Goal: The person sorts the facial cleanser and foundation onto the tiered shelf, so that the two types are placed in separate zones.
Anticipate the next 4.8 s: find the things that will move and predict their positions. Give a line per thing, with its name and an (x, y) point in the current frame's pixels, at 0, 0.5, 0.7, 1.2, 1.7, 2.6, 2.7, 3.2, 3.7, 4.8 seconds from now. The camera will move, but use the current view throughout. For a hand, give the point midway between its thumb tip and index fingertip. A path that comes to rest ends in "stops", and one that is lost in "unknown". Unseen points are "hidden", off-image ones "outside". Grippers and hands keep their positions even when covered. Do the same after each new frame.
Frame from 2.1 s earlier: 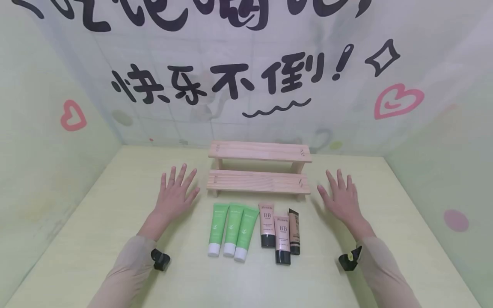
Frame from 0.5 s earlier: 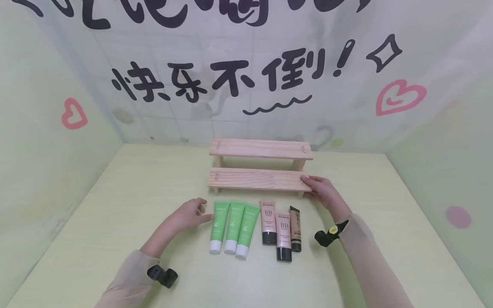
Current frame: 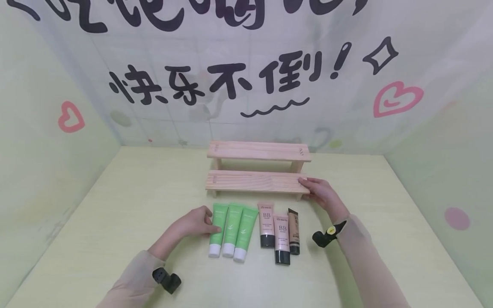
green facial cleanser tube: (217, 229) (218, 230) (218, 230) (215, 225) (222, 214) (250, 191) (251, 188) (258, 182) (263, 177) (277, 153)
left hand: (215, 224) (218, 232) (218, 233) (214, 226) (221, 215) (250, 194) (251, 193) (259, 185) (265, 179) (278, 155)

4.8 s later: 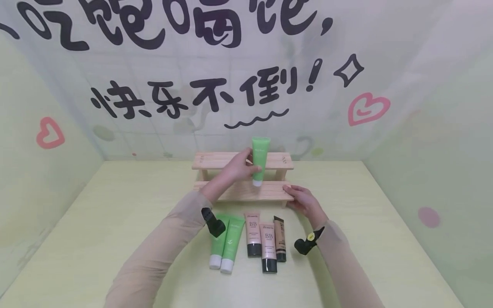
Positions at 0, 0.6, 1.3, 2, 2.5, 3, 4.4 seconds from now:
green facial cleanser tube: (260, 161) (266, 149) (274, 143) stops
left hand: (260, 163) (267, 149) (275, 143) (276, 145) (263, 152) (251, 166) (213, 217)

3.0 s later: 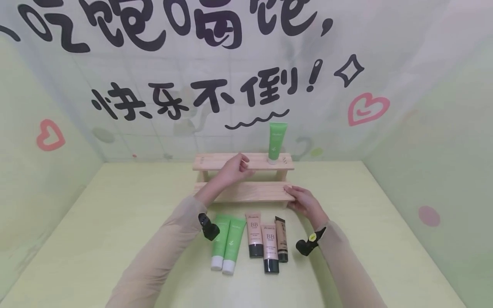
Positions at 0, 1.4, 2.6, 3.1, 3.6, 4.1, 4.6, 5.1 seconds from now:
green facial cleanser tube: (220, 242) (220, 242) (222, 241) (223, 241) (219, 237) (220, 232) (225, 225) (230, 212)
left hand: (252, 167) (214, 217) (222, 236) (224, 238) (220, 235) (220, 230) (225, 223) (230, 210)

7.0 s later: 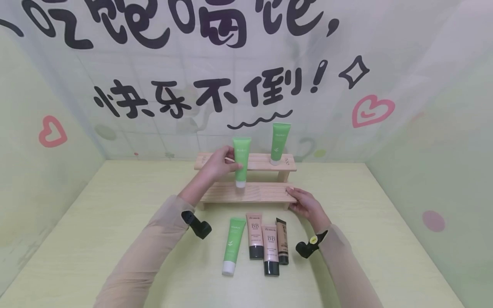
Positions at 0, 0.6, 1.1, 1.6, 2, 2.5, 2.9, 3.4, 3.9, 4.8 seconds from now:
green facial cleanser tube: (241, 162) (243, 150) (246, 144) stops
left hand: (240, 160) (242, 148) (245, 142) (245, 141) (244, 142) (236, 149) (233, 166) (232, 186) (230, 203) (232, 224)

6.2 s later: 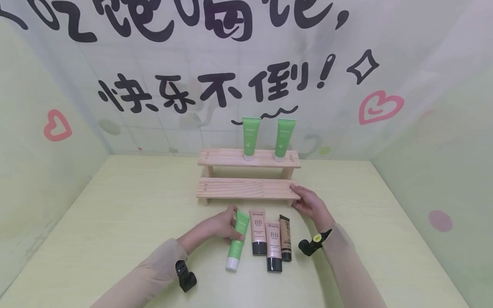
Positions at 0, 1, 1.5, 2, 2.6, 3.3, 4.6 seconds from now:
green facial cleanser tube: (237, 240) (235, 239) (233, 232) (229, 228) (225, 218) (217, 198) (211, 162)
left hand: (242, 226) (238, 223) (235, 218) (231, 214) (226, 204) (218, 189) (209, 156)

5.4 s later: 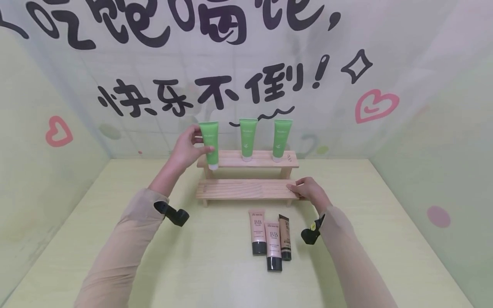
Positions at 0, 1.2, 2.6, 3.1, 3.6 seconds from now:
left hand: (209, 139) (214, 136) (213, 190) (242, 213) (252, 218)

